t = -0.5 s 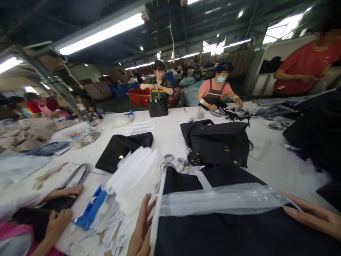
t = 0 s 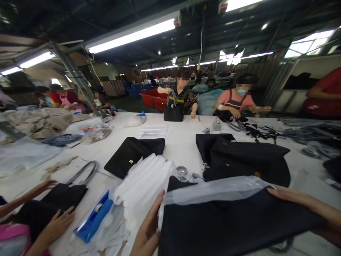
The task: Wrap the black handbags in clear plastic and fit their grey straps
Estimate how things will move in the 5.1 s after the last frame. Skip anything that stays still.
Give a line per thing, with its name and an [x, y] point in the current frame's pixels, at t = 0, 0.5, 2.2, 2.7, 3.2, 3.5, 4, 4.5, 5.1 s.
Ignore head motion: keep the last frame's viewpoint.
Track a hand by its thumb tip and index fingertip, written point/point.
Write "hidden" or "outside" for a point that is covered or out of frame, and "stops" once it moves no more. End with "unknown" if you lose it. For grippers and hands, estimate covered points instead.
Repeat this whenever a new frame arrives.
black handbag with plastic wrap band: [229, 217] [185, 136] [182, 138] stops
black handbag with gold clasp and tag: [248, 162] [248, 162] outside outside outside outside outside outside outside
left hand: [164, 211]/[164, 192] [163, 129]/[166, 129] [289, 252]/[268, 215] outside outside outside outside outside outside

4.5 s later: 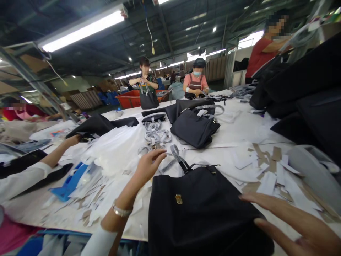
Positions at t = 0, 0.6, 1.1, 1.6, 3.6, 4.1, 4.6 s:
black handbag with gold clasp and tag: [202, 213] [205, 224] [212, 232] [211, 210] [221, 181] [244, 222] [245, 240]
left hand: [167, 155]/[169, 152] [189, 213]/[193, 200] [166, 189]/[171, 188] [175, 187]/[177, 183] [187, 177]/[189, 179] [193, 177]/[192, 173] [197, 179]/[202, 181]
right hand: [255, 227]/[242, 202] [233, 239]/[227, 223] [227, 196]/[226, 181] [226, 178]/[227, 178] unknown

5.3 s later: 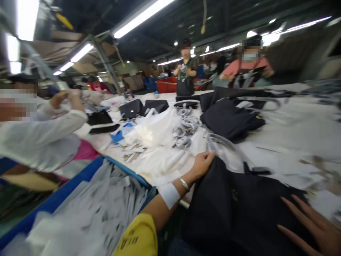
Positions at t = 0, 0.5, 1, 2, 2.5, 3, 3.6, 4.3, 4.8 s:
black handbag with gold clasp and tag: [245, 210] [218, 172] [254, 195] [241, 196] [248, 197] [250, 182] [265, 189] [271, 193] [277, 196]
left hand: [213, 152]/[214, 164] [212, 134]/[213, 142] [209, 140]/[211, 144] unknown

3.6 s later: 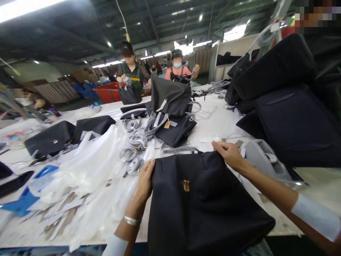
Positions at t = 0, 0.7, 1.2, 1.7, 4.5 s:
black handbag with gold clasp and tag: [200, 203] [202, 210] [204, 216] [189, 203] [210, 195]

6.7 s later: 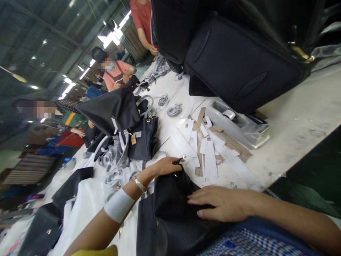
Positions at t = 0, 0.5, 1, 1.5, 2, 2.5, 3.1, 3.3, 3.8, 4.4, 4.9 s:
black handbag with gold clasp and tag: [173, 213] [172, 216] [170, 216] [172, 224] [175, 236] [173, 228] [172, 222] [171, 224] [169, 227] [168, 226] [168, 217]
left hand: [180, 169]/[185, 163] [181, 164]/[181, 155] [177, 165]/[177, 154] [168, 155]/[166, 149] [174, 222]/[165, 193] [186, 219]/[172, 192] [190, 222]/[173, 194] [191, 221]/[173, 193] [169, 198]/[172, 182] [178, 186]/[180, 179] [179, 181]/[179, 176]
right hand: [199, 219]/[187, 203] [201, 212]/[188, 200] [197, 205]/[189, 201] [205, 224]/[197, 210] [200, 199]/[191, 187] [184, 169]/[180, 166] [191, 190]/[186, 176] [178, 177]/[173, 168] [189, 207]/[186, 187] [191, 214]/[189, 184] [196, 210]/[187, 190]

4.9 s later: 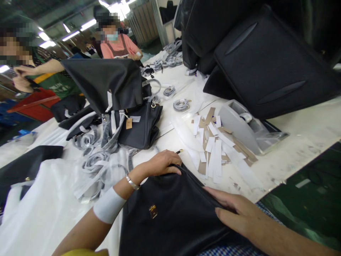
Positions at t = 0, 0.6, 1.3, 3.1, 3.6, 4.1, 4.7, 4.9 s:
black handbag with gold clasp and tag: [170, 213] [173, 211] [178, 226] [184, 249] outside [153, 255] [159, 231] [160, 232]
left hand: [184, 175]/[182, 170] [186, 172]/[178, 168] [190, 171]/[186, 169] outside outside outside [145, 200]/[145, 189] [149, 202]/[145, 188]
right hand: [211, 208]/[195, 186] [214, 211]/[205, 185] [228, 235]/[203, 198] unknown

